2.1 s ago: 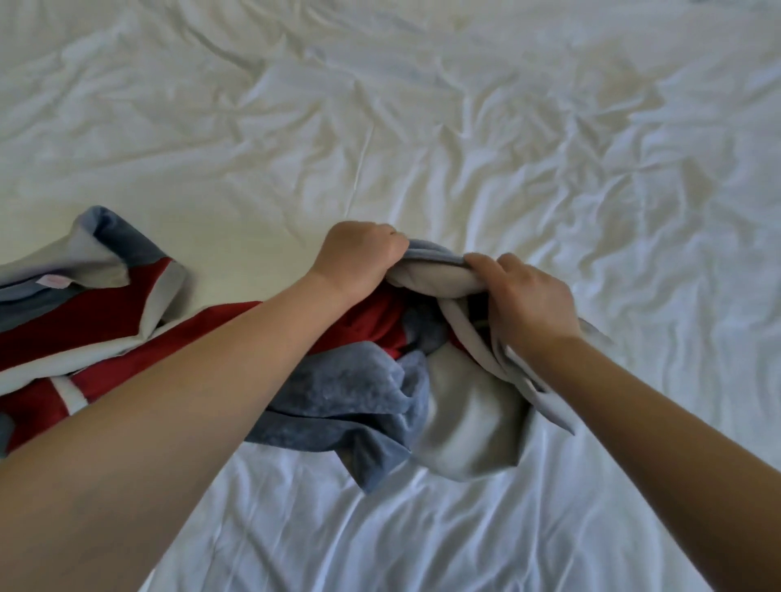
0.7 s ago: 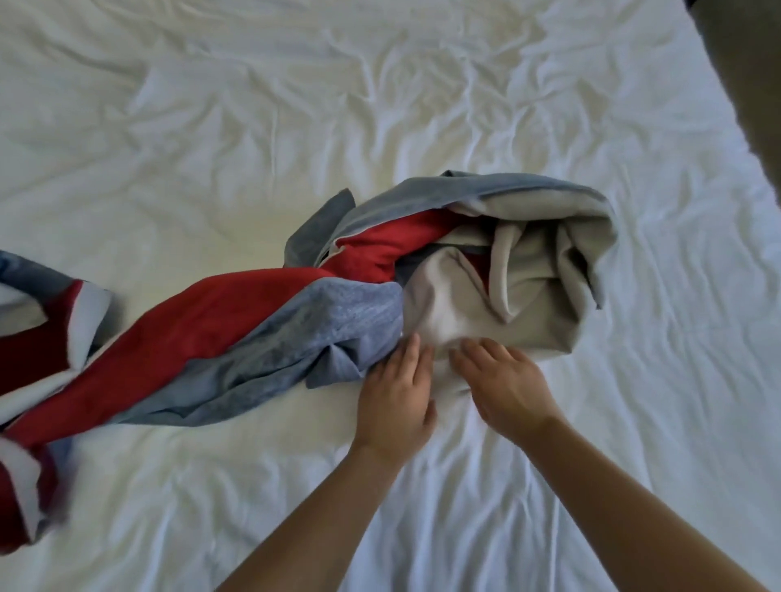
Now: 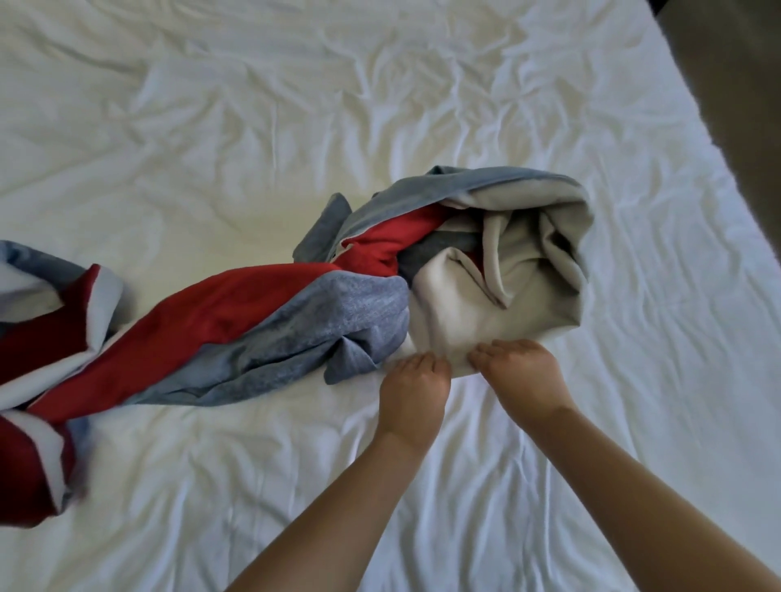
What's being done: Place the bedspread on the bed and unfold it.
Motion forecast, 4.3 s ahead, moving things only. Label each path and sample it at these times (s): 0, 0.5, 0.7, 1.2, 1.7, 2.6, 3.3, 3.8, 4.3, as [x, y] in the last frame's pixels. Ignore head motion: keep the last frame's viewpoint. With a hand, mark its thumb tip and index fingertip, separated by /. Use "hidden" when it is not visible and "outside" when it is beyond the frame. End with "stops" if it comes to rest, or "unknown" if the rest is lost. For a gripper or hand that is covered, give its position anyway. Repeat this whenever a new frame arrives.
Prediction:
red, blue and grey bedspread: [336, 290] [371, 308] [390, 317] [461, 332] [454, 329] [483, 344] [391, 359] [259, 293] [217, 287]
left hand: [426, 399]/[441, 395] [471, 391]/[484, 391] [507, 397]/[521, 391] [610, 399]/[628, 393] [535, 390]/[531, 398] [596, 426]/[575, 388] [342, 357]/[350, 359] [173, 275]/[178, 273] [124, 264]/[128, 265]
right hand: [515, 390]/[495, 387] [556, 369]/[536, 375] [581, 360]/[565, 368] [672, 339]/[651, 335] [569, 381]/[554, 384] [645, 403]/[619, 373] [498, 337]/[483, 327] [347, 225]/[328, 210] [296, 244]/[278, 220]

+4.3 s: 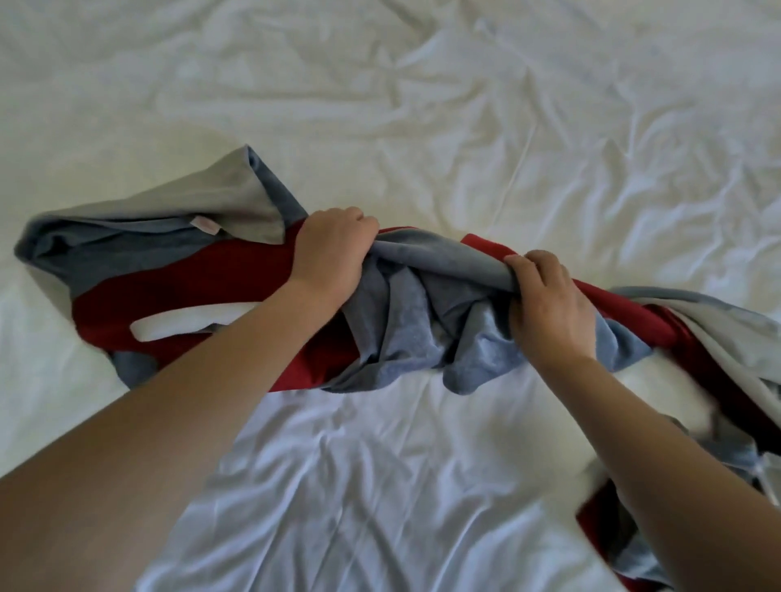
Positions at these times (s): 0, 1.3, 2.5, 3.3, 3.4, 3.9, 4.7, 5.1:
red, blue and grey bedspread: [427, 299] [497, 343] [603, 279] [675, 285] [686, 275] [670, 261] [708, 293] [769, 317]
left hand: [362, 237]/[361, 238] [499, 434]/[503, 425] [578, 274]/[592, 257] [745, 294]/[772, 293] [770, 270]/outside [732, 261]/[734, 267] [771, 431]/[748, 437] [755, 450]/[761, 468]
right hand: [521, 296]/[515, 263] [534, 456]/[513, 426] [670, 306]/[655, 274] outside outside outside [673, 520]/[656, 478] outside

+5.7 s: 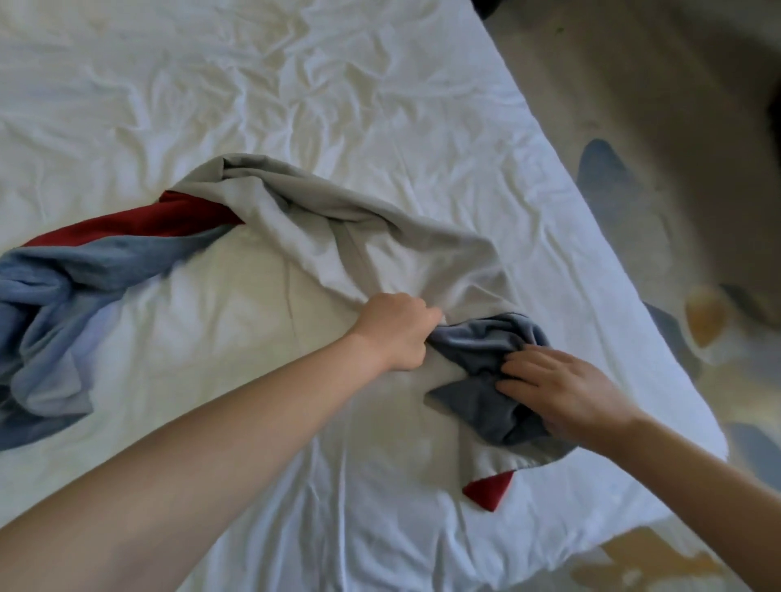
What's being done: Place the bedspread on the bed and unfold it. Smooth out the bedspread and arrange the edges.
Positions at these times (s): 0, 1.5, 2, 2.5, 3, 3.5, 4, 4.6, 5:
red, blue and grey bedspread: [214, 220] [256, 207] [245, 220] [246, 222] [245, 259] [245, 255] [179, 260] [163, 261] [149, 258]
left hand: [413, 329]/[428, 320] [445, 307]/[437, 322] [387, 392]/[395, 383] [379, 272]/[380, 273] [439, 344]/[455, 338] [250, 310]/[261, 290] [129, 277]/[134, 277] [221, 281]/[241, 278] [210, 248]/[219, 248]
right hand: [520, 388]/[507, 387] [554, 339]/[547, 338] [474, 430]/[474, 404] [512, 346]/[501, 348] [639, 334]/[628, 323] [389, 422]/[386, 369] [465, 282]/[466, 271] [301, 327]/[291, 295] [306, 265]/[301, 253]

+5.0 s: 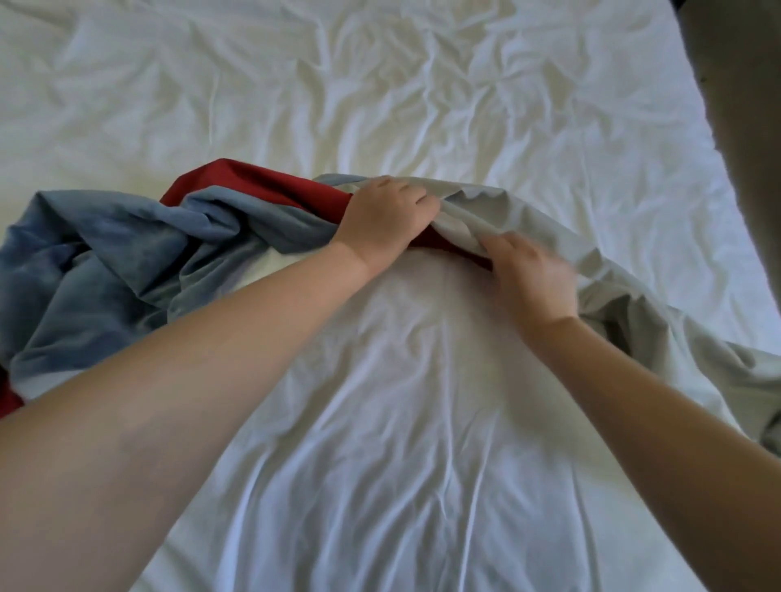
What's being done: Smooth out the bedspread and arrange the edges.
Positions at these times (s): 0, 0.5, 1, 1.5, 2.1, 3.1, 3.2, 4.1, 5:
red, blue and grey bedspread: [336, 210] [325, 194] [270, 207] [229, 236] [290, 251] [418, 245] [490, 262] [488, 223] [480, 321]
left hand: [400, 217]/[409, 219] [389, 173]/[399, 175] [323, 223]/[329, 231] [266, 278]/[267, 296] [344, 301]/[346, 295] [520, 240]/[518, 241] [540, 204]/[534, 203] [521, 284]/[519, 290] [490, 449]/[475, 438]
right hand: [495, 263]/[488, 249] [497, 204]/[485, 178] [408, 199]/[400, 194] [373, 205]/[371, 198] [450, 291]/[425, 263] [613, 313]/[617, 303] [643, 273]/[648, 266] [562, 304]/[569, 300] [523, 470]/[527, 452]

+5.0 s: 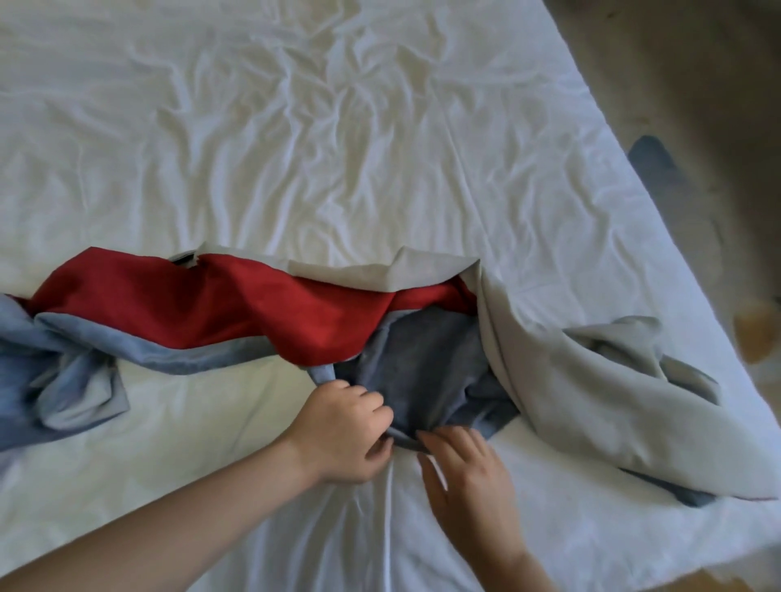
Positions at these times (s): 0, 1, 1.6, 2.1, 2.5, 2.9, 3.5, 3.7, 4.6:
red, blue and grey bedspread: [360, 323] [397, 311] [405, 291] [442, 303] [482, 310] [498, 319] [450, 381] [454, 408] [527, 381]
left hand: [383, 445]/[366, 438] [574, 258]/[577, 254] [543, 199]/[544, 192] [567, 372]/[584, 363] [638, 463]/[664, 452] [649, 473]/[651, 477] [524, 549]/[541, 534] [598, 557]/[593, 546] [493, 280]/[493, 273]
right hand: [425, 457]/[425, 439] [656, 280]/[653, 262] [600, 255]/[595, 254] [654, 316]/[646, 314] [759, 422]/[752, 419] [764, 485]/[748, 470] [733, 509]/[706, 495] [766, 539]/[718, 521] [662, 250]/[631, 229]

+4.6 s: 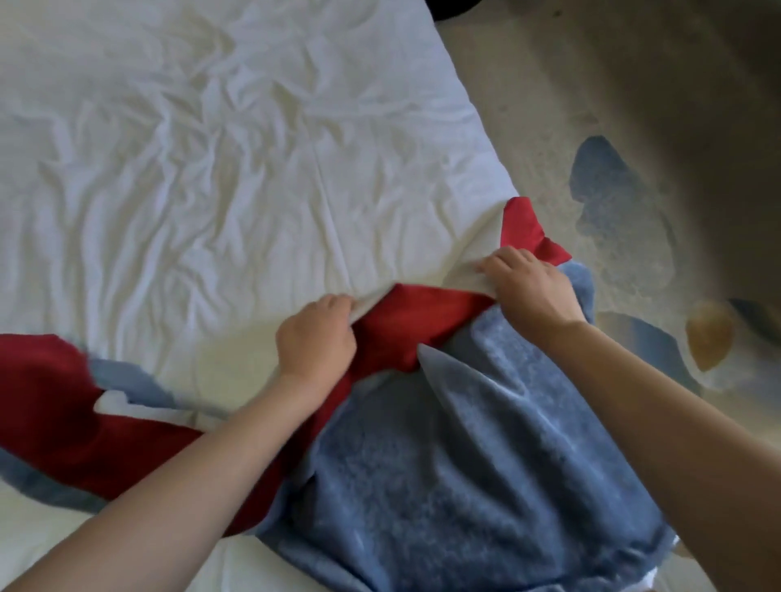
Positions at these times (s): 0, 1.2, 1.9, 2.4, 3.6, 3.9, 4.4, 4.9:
red, blue and grey bedspread: [366, 427] [416, 356] [425, 336] [405, 322] [366, 389] [336, 400] [285, 409] [294, 401]
left hand: [336, 324]/[341, 316] [432, 180]/[421, 179] [446, 159]/[447, 150] [521, 258]/[521, 237] [547, 535]/[555, 539] [469, 481]/[472, 466] [241, 395]/[243, 376] [251, 360]/[254, 360]
right hand: [510, 284]/[482, 263] [518, 179]/[504, 164] [540, 224]/[538, 210] [568, 274]/[551, 253] [658, 546]/[622, 512] [600, 474]/[578, 453] [341, 321]/[319, 304] [341, 314]/[324, 309]

